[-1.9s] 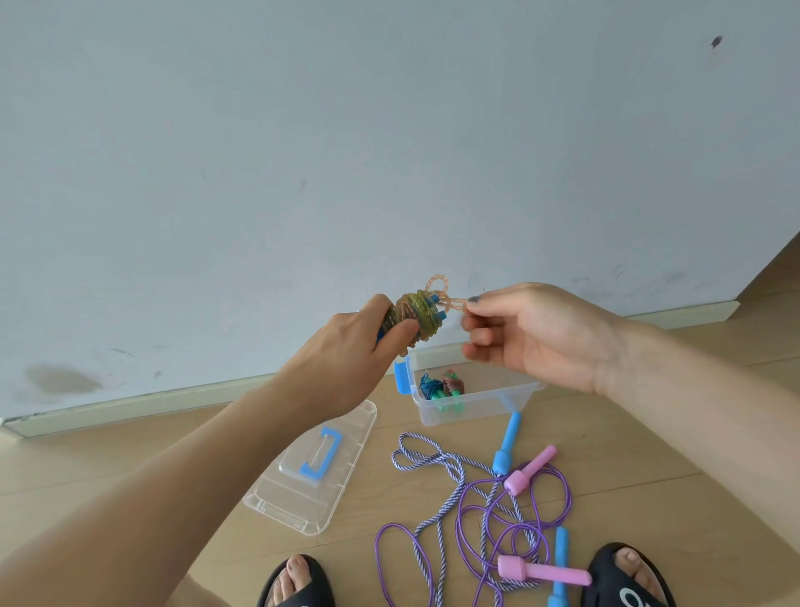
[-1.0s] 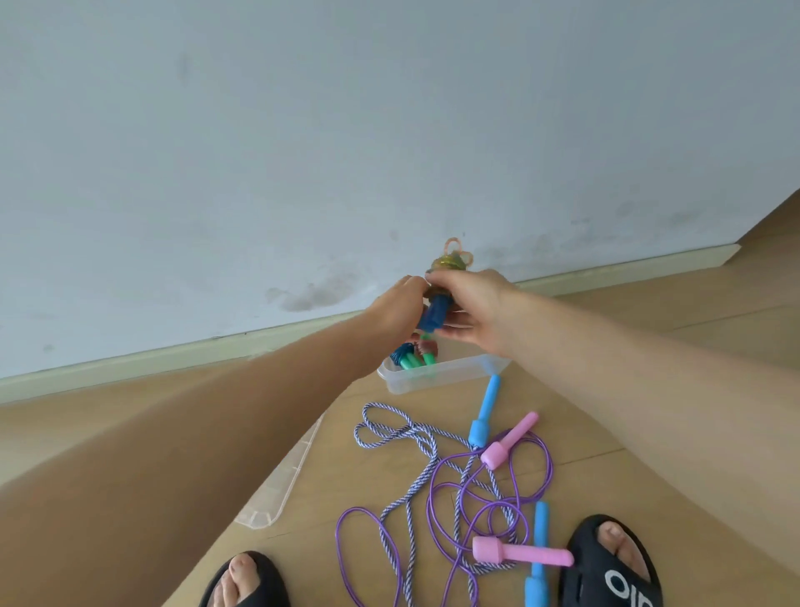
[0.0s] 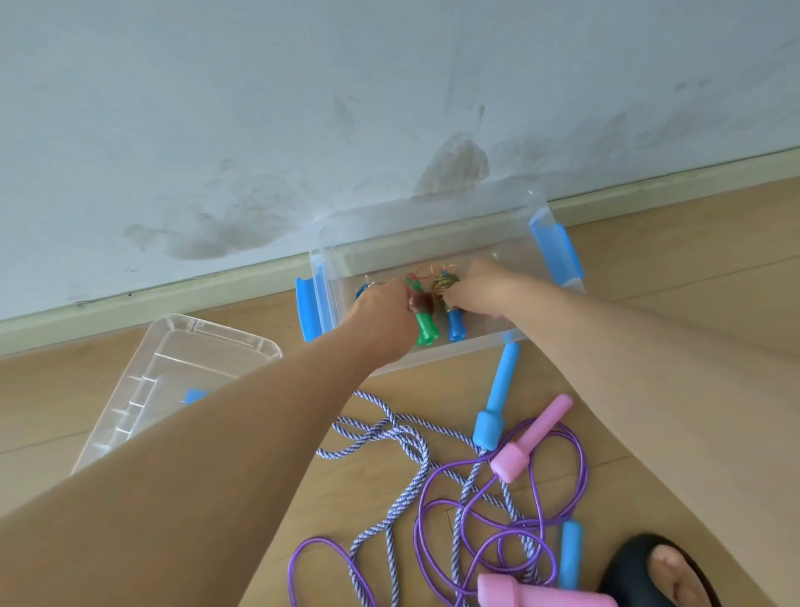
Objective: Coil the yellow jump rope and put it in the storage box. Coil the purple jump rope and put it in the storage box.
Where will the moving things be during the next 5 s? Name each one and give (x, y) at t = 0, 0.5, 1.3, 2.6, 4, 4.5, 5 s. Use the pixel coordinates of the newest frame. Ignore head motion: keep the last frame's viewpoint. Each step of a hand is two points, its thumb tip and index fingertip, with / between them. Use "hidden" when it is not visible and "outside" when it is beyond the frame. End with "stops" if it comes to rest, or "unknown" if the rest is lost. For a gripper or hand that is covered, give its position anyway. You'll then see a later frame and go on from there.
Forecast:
yellow jump rope with blue handles: (448, 294) (452, 312) stops
left hand: (399, 304)/(404, 295) (450, 450)/(442, 440) (492, 590)/(510, 556) unknown
right hand: (452, 290)/(465, 294) (512, 440)/(512, 434) (536, 475)/(523, 449) unknown

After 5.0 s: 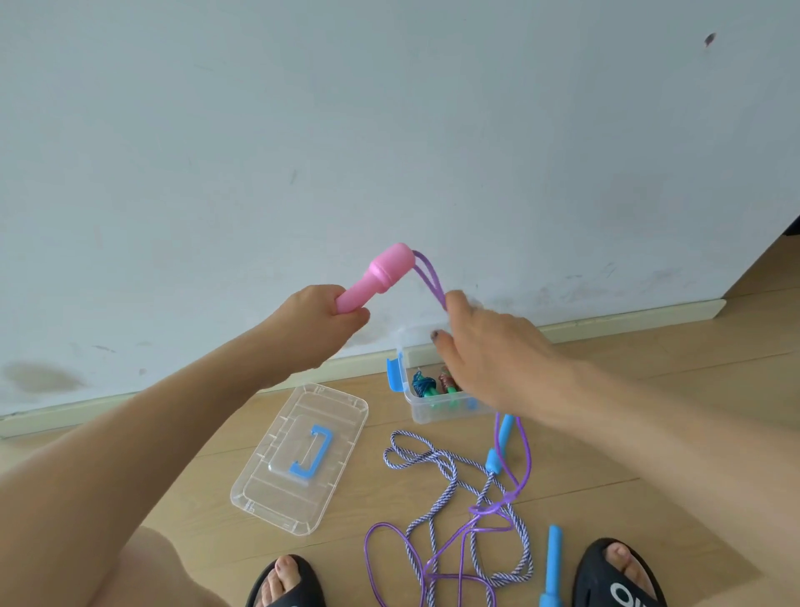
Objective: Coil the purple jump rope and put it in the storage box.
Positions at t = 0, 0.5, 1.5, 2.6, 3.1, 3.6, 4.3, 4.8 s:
purple jump rope with pink handles: (394, 273) (414, 338) (448, 324) (467, 391) (393, 317) (457, 422) (400, 312) (398, 374)
left hand: (361, 311)/(342, 324) (403, 353)/(366, 340) (408, 335)/(389, 339) (409, 396)/(395, 388) (361, 327)/(341, 338) (409, 405)/(404, 393) (362, 329)/(347, 340) (363, 372)/(361, 377)
right hand: (441, 320)/(456, 314) (411, 357)/(432, 379) (439, 325)/(457, 346) (403, 310)/(474, 324) (413, 377)/(444, 418) (393, 339)/(459, 342) (416, 358)/(454, 417) (384, 377)/(437, 383)

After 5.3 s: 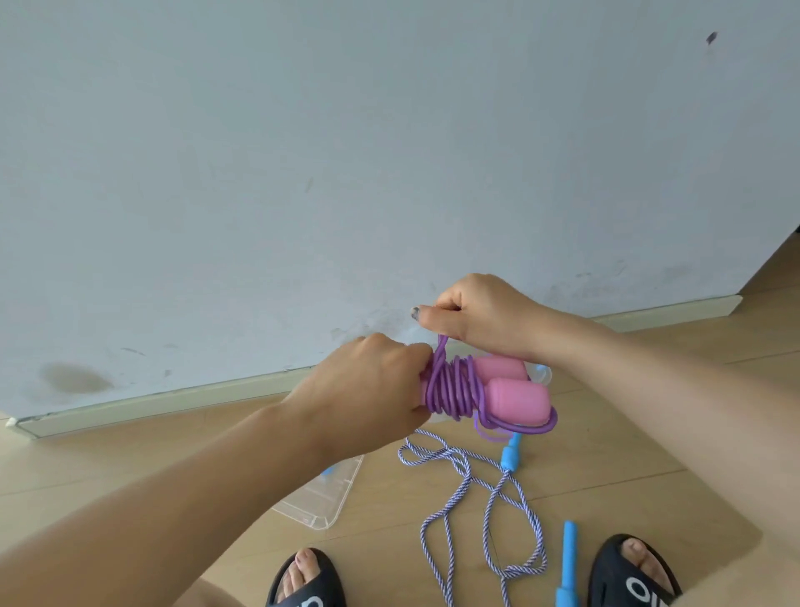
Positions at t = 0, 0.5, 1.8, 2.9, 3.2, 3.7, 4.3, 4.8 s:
purple jump rope with pink handles: (469, 388) (405, 314) (452, 384) (499, 442) (477, 392) (400, 332) (472, 413) (402, 329)
left hand: (436, 389)/(411, 379) (371, 331)/(371, 304) (413, 381)/(402, 366) (453, 417)/(434, 421) (446, 398)/(428, 397) (375, 347)/(352, 358) (426, 403)/(415, 402) (383, 345)/(355, 357)
right hand: (411, 313)/(468, 320) (424, 366)/(447, 399) (458, 252)/(516, 284) (408, 281)/(483, 297) (436, 329)/(482, 349) (427, 382)/(460, 414) (415, 305)/(473, 324) (442, 346)/(468, 392)

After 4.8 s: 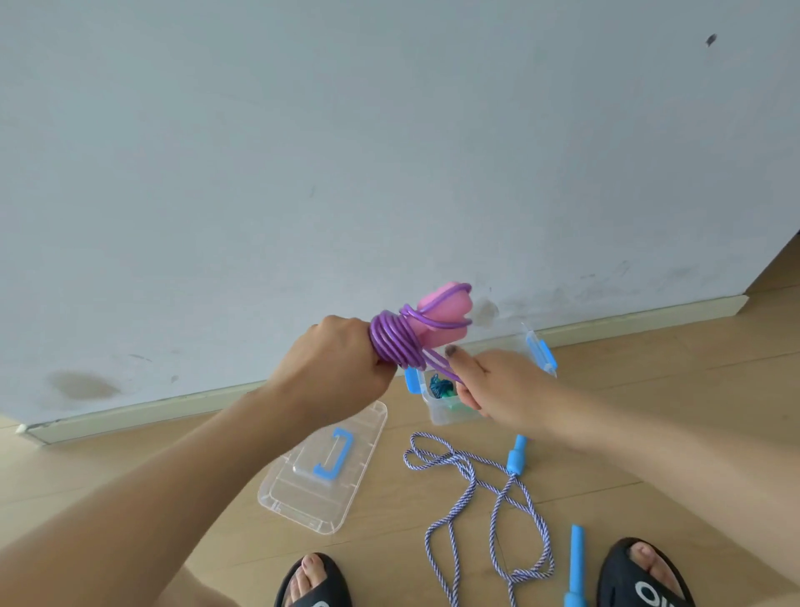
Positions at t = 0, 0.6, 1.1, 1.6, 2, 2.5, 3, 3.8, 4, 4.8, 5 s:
purple jump rope with pink handles: (406, 334) (440, 392) (428, 357) (419, 338) (428, 327) (432, 332) (444, 325) (436, 316) stops
left hand: (387, 350)/(360, 362) (403, 386)/(389, 389) (417, 377)/(382, 383) (394, 358)/(382, 370) (396, 340)/(386, 350) (456, 374)/(408, 291) (484, 359)/(453, 319) (453, 311)/(445, 316) (459, 318)/(445, 322) (461, 334)/(444, 322) (458, 312)/(439, 329)
right hand: (446, 351)/(472, 396) (420, 330)/(484, 321) (461, 377)/(467, 382) (449, 370)/(427, 362) (438, 290)/(426, 325) (444, 303)/(442, 361) (456, 257)/(475, 332) (475, 301)/(470, 290) (468, 309)/(470, 301) (457, 328)/(458, 325) (472, 311)/(486, 316)

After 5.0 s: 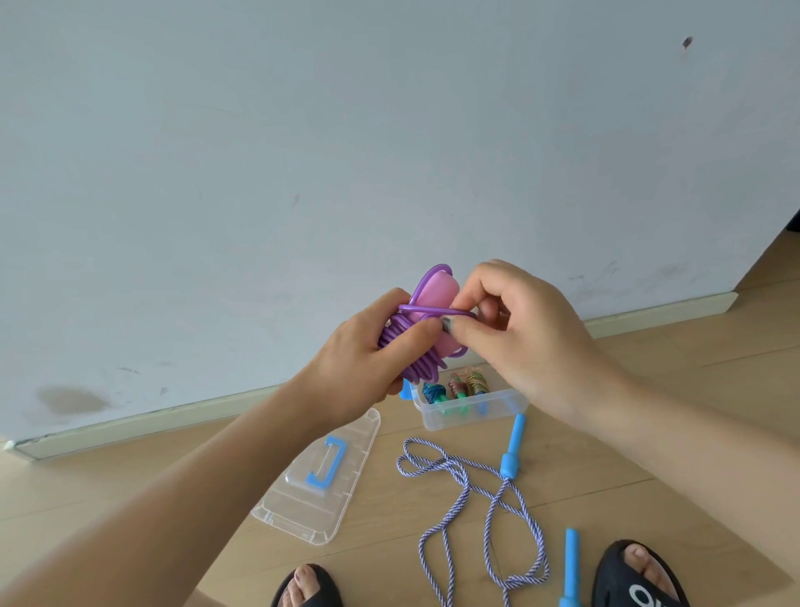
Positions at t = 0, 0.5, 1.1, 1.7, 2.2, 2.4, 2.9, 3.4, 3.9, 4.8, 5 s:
purple jump rope with pink handles: (419, 328) (412, 331) (433, 322) (432, 348) (443, 342) (440, 350) (441, 330) (480, 334) (501, 343) (486, 363) (488, 354)
left hand: (436, 321)/(418, 338) (433, 325)/(413, 335) (453, 330)/(439, 312) (435, 346)/(437, 339) (435, 352)/(436, 352) (446, 351)/(451, 349) (457, 322)/(460, 319) (449, 287)/(482, 322) (453, 346)/(451, 360) (467, 386)/(461, 387) (472, 374)/(468, 373)
right hand: (449, 320)/(463, 325) (436, 307)/(455, 324) (466, 302)/(516, 292) (457, 301)/(480, 313) (465, 285)/(502, 296) (441, 300)/(450, 312) (482, 263)/(468, 301) (460, 317)/(459, 332) (487, 339)/(504, 340) (488, 373)/(508, 351) (488, 377)/(485, 377)

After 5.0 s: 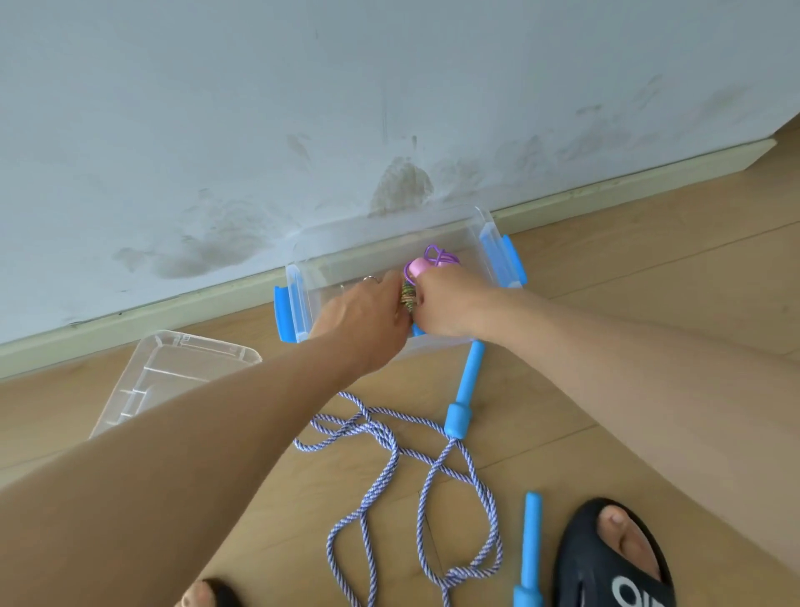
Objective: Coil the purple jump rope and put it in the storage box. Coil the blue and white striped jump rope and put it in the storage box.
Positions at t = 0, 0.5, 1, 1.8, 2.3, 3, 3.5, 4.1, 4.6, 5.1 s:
purple jump rope with pink handles: (429, 265) (452, 320) stops
blue and white striped jump rope: (412, 469) (412, 469) (446, 515) (416, 493) outside outside outside outside outside outside
left hand: (401, 301)/(395, 298) (432, 472)/(419, 449) (459, 457)/(445, 450) (430, 465)/(448, 470) unknown
right hand: (427, 303)/(424, 301) (510, 498)/(489, 484) (546, 525)/(534, 517) (544, 420)/(585, 433) outside/(484, 581) unknown

